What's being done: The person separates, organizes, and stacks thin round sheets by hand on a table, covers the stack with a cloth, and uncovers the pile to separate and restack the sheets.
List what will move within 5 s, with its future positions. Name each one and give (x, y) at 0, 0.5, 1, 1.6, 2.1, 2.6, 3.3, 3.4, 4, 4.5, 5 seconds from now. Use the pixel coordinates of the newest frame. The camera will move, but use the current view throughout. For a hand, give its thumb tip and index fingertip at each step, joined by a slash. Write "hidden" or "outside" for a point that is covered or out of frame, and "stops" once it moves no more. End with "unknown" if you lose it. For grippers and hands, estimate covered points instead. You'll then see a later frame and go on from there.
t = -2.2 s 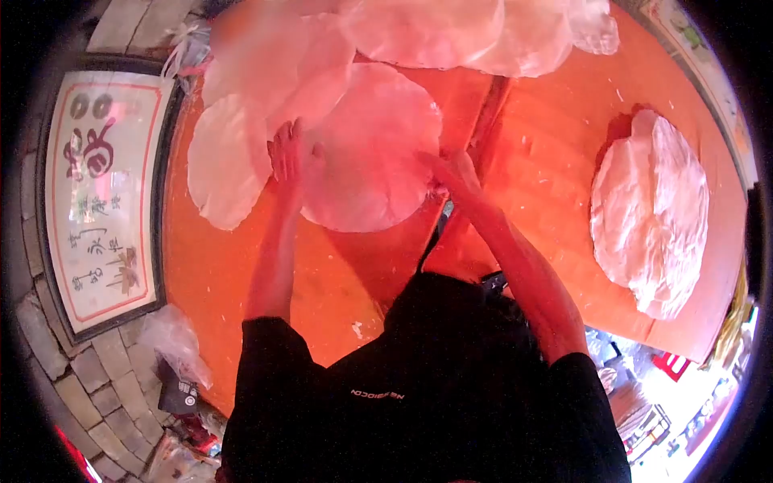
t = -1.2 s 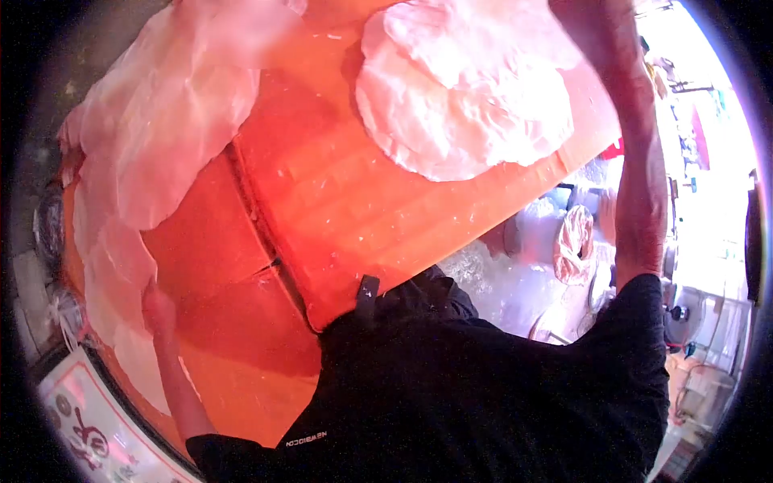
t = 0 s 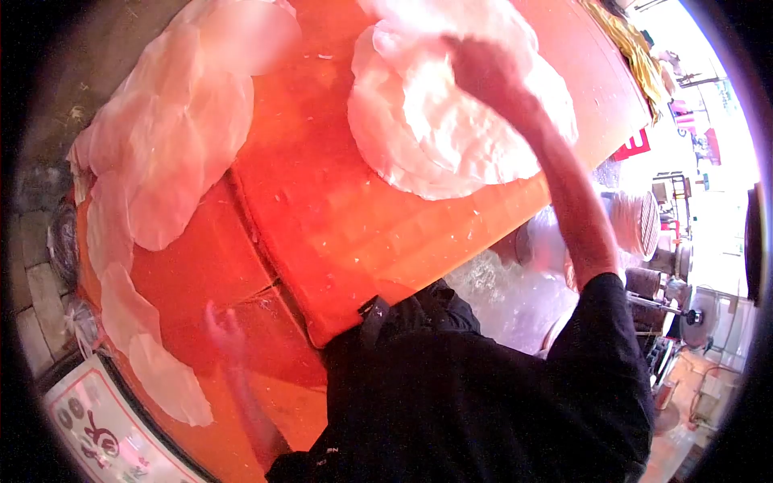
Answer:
thin round white sheet: (447, 30) (400, 87) hidden hidden hidden hidden hidden hidden hidden hidden hidden
thin round white sheets: (169, 380) (162, 384) (142, 357) (129, 331) (161, 308) (230, 278) (443, 99) (439, 97) (418, 103) stops
thin round white sheet: (197, 136) (197, 136) (197, 136) (200, 115) (181, 167) (479, 48) (523, 120) (523, 120) hidden hidden hidden
thin round white sheet: (167, 187) (167, 187) (167, 187) (167, 187) (167, 187) (167, 187) (167, 187) (167, 187) (167, 187) (204, 137) (249, 145)
left hand: (225, 310)/(209, 300) (178, 356)/(166, 357) (141, 333)/(135, 334) (147, 318)/(138, 313) (202, 348)/(190, 334) (209, 273)/(203, 249) (355, 107)/(350, 96) (349, 121)/(339, 113) (372, 129)/(363, 108) (245, 149)/(218, 136) (275, 187)/(276, 171)
right hand: (450, 64)/(448, 46) (436, 143)/(433, 123) (314, 258)/(303, 243) (199, 149)/(206, 148) (189, 89)/(199, 91) (462, 81)/(460, 78) (442, 190)/(444, 173) (442, 191)/(444, 175) (442, 192)/(446, 189) (444, 193)/(445, 168) (436, 198)/(439, 187)

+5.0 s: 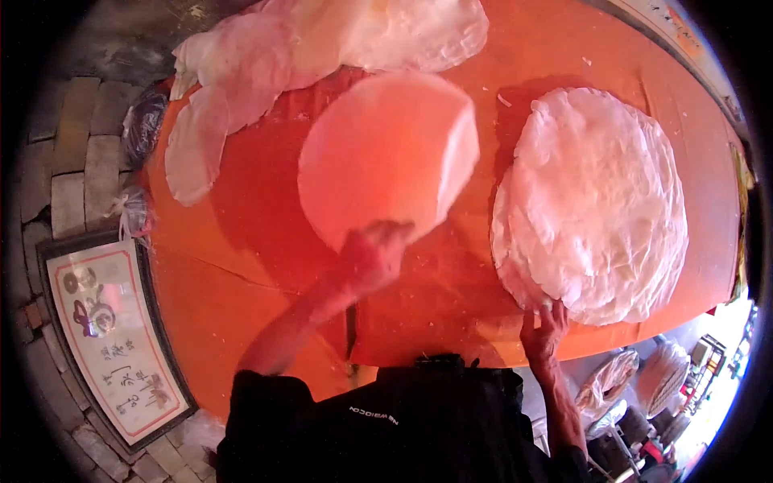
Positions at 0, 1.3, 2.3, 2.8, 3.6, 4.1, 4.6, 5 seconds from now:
thin round white sheet: (386, 163) (573, 176) hidden hidden hidden hidden hidden hidden
thin round white sheet: (411, 30) (435, 21) (574, 145) (599, 182) (599, 182) (599, 182) hidden hidden
thin round white sheet: hidden (306, 32) (306, 32) (292, 39) (376, 133) (380, 134) (666, 203) (624, 241)
thin round white sheets: (197, 145) (197, 145) (197, 145) (197, 145) (202, 141) (233, 113) (255, 96) (368, 171)
left hand: (398, 239)/(407, 222) (406, 68)/(408, 59) (373, 139)/(368, 122) (307, 68)/(305, 66) (220, 154)/(213, 144) (279, 124)/(273, 107) (260, 136)/(254, 117) (341, 213)/(335, 164)
right hand: (529, 312)/(537, 301) (632, 277)/(640, 253) (677, 175)/(667, 146) (563, 231)/(568, 203) (446, 164)/(441, 161) (436, 174)/(433, 174) (737, 204)/(736, 184) (558, 331)/(563, 316)

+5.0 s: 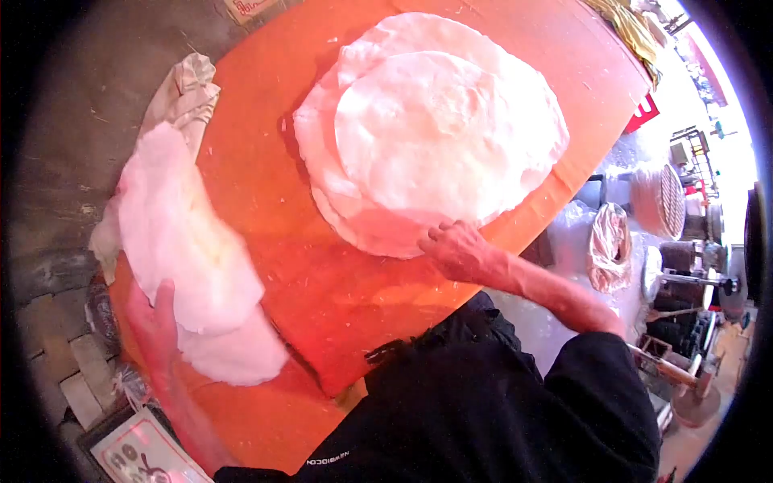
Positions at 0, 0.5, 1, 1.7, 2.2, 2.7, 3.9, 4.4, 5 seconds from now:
thin round white sheets: (191, 251) (374, 67) (420, 120) (406, 115) (406, 115) (406, 115) (406, 115) hidden hidden
white cloth: (181, 103) (181, 103) (181, 103) (181, 103) (149, 116) (197, 195) (142, 205) (396, 156) (349, 135)
left hand: (164, 278)/(154, 259) (298, 102)/(288, 87) (384, 162)/(363, 129) (214, 158)/(201, 150) (167, 155)/(168, 158) (199, 254)/(201, 258) (99, 297)/(104, 288) (490, 259)/(480, 271) (581, 165)/(576, 154)
right hand: (440, 251)/(429, 237) (548, 193)/(559, 177) stops

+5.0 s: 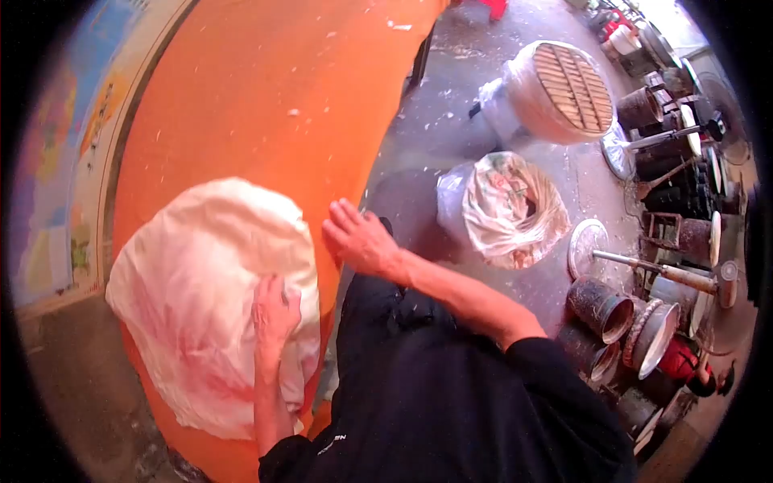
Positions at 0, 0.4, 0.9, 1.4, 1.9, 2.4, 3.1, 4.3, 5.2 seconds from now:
left hand: (294, 292)/(283, 282) (311, 189)/(303, 188) (351, 67)/(345, 55) outside outside outside outside outside outside
right hand: (345, 252)/(330, 222) (366, 210)/(358, 204) (464, 105)/(468, 102) (548, 67)/(566, 62) (544, 67)/(564, 66) (548, 74)/(561, 78) (557, 14)/(561, 21) outside outside

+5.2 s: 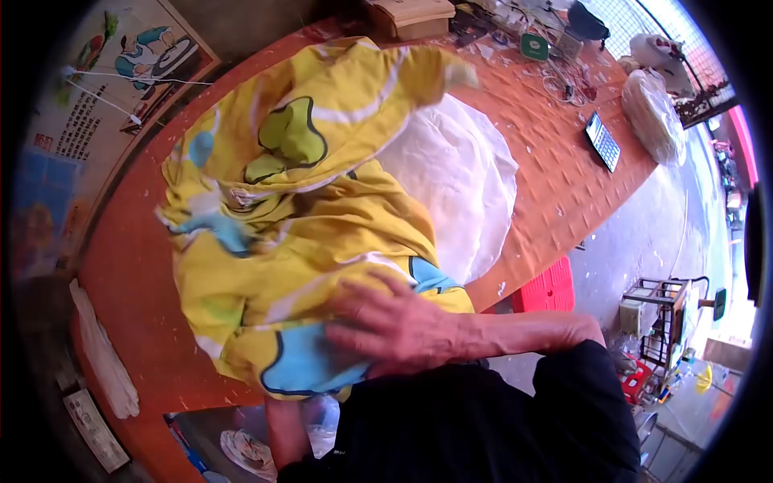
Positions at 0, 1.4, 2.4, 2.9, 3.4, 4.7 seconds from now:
yellow patterned cloth: (302, 223) hidden hidden hidden (376, 88) hidden
bunch of thin round white sheets: (453, 181) (381, 209) (344, 181) (326, 223) (340, 196) (352, 214)
left hand: (265, 328)/(277, 308) (334, 301)/(339, 292) (331, 280)/(340, 275) (329, 277)/(335, 276) (334, 273)/(342, 273) (332, 276)/(339, 270)
right hand: (380, 371)/(336, 334) (435, 281)/(422, 244) (400, 139)/(396, 126) (373, 206)/(366, 207) (382, 220)/(371, 219) (384, 280)/(372, 246)

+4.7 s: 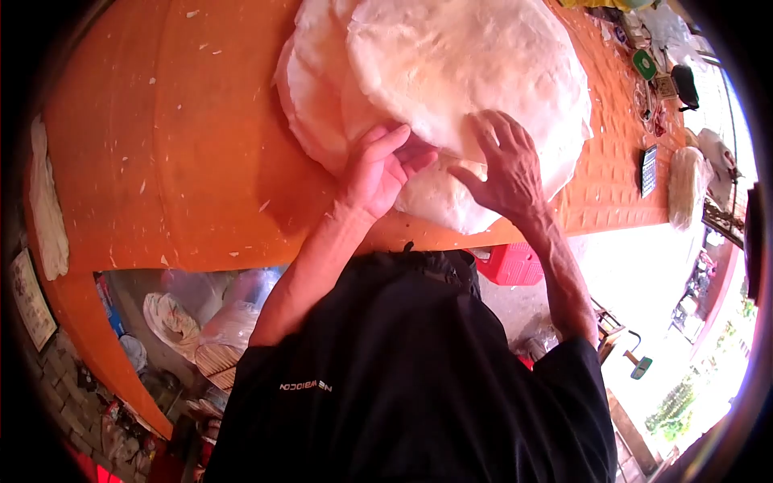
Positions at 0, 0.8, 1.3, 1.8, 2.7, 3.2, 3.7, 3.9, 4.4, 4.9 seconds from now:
bunch of thin round white sheets: (465, 70) (475, 48) (486, 73) (489, 85) (503, 86) (500, 86) (499, 94) (502, 88) (612, 127) (490, 107)
left hand: (401, 126)/(413, 123) (426, 94)/(444, 82) (413, 133)/(423, 133) (438, 128)/(449, 125) (455, 100)/(463, 86) (447, 101)/(452, 83) (445, 105)/(445, 83) (475, 131)/(475, 105) (421, 176)/(426, 157) (402, 187)/(404, 160)
right hand: (461, 162)/(474, 116) (491, 106)/(489, 100) (512, 131)/(500, 113) (508, 155)/(507, 128) (498, 145)/(506, 119) (504, 141)/(502, 121) (469, 150)/(495, 105) (480, 145)/(499, 109) (670, 85)/(670, 86) (495, 172)/(495, 171)

